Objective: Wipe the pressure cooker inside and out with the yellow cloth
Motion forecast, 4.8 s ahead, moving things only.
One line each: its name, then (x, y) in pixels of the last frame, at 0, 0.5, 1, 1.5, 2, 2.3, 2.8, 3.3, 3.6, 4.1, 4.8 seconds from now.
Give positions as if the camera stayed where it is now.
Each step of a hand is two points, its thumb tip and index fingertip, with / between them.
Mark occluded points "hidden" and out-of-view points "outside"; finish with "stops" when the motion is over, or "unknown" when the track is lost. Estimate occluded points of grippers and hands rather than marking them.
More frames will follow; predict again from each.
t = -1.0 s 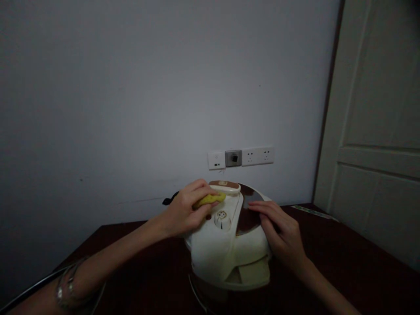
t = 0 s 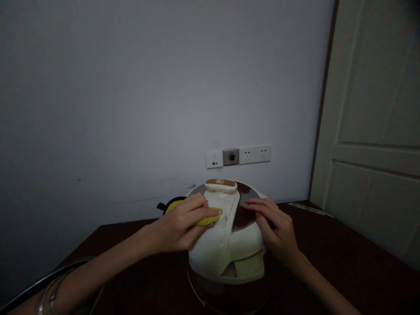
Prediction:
yellow cloth: (202, 216) (203, 214) (209, 215) (211, 196) (207, 203) (183, 203) (228, 191) (219, 189) (223, 188) (205, 191) (244, 208)
white and brown pressure cooker: (226, 243) (225, 243) (224, 242) (224, 242) (225, 243) (224, 243) (224, 242) (223, 242) (224, 240) (224, 242) outside
left hand: (208, 223)/(223, 216) (205, 220)/(222, 218) (216, 223)/(234, 219) (216, 199)/(224, 195) (203, 207)/(220, 206) (185, 196)/(198, 193) (236, 199)/(244, 187) (230, 189)/(238, 184) (236, 184)/(241, 182) (215, 179)/(216, 178) (212, 167)/(238, 133)
right hand: (258, 212)/(244, 211) (257, 213)/(244, 211) (258, 213)/(244, 211) (258, 213)/(244, 211) (257, 213)/(244, 212) (257, 214)/(244, 212) (255, 214)/(244, 212) (256, 214)/(244, 212) (256, 214)/(243, 213) (256, 213)/(244, 212) (209, 254)/(223, 172)

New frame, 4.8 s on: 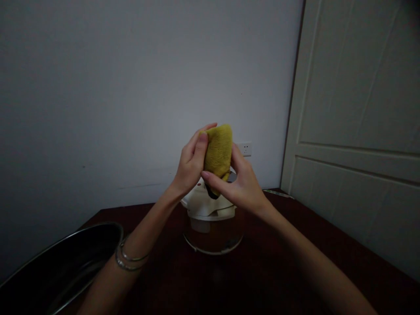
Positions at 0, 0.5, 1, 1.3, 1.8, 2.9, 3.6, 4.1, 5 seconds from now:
yellow cloth: (219, 156) (273, 180) (252, 194) (251, 191) (250, 197) (248, 210) (250, 221) (249, 212) (224, 218)
left hand: (206, 135)/(218, 125) (194, 175)/(205, 161) (177, 186)/(180, 180) (180, 193)/(181, 186) (211, 220)/(211, 221) (219, 222)/(222, 217) (220, 222)/(222, 218) (220, 222)/(222, 218) (202, 213)/(204, 199)
right hand: (203, 174)/(210, 142) (277, 178)/(275, 186) (250, 196)/(246, 190) (248, 194)/(248, 182) (251, 195)/(244, 194) (246, 208)/(241, 209) (244, 217)/(237, 218) (247, 209)/(242, 206) (220, 225)/(218, 221)

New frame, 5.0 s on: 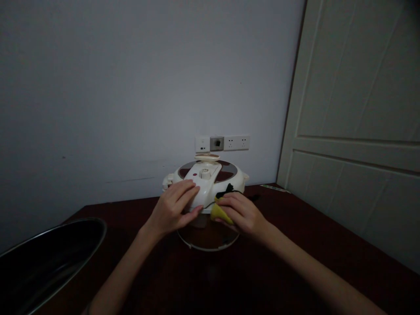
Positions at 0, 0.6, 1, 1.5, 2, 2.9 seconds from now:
yellow cloth: (222, 210) (222, 216) (237, 206) (236, 205) (231, 199) (222, 204)
right hand: (217, 218)/(215, 213) (217, 224)/(218, 217) (233, 211)/(236, 212) (234, 209)/(235, 209) (227, 212)/(223, 202) (222, 210)/(214, 210)

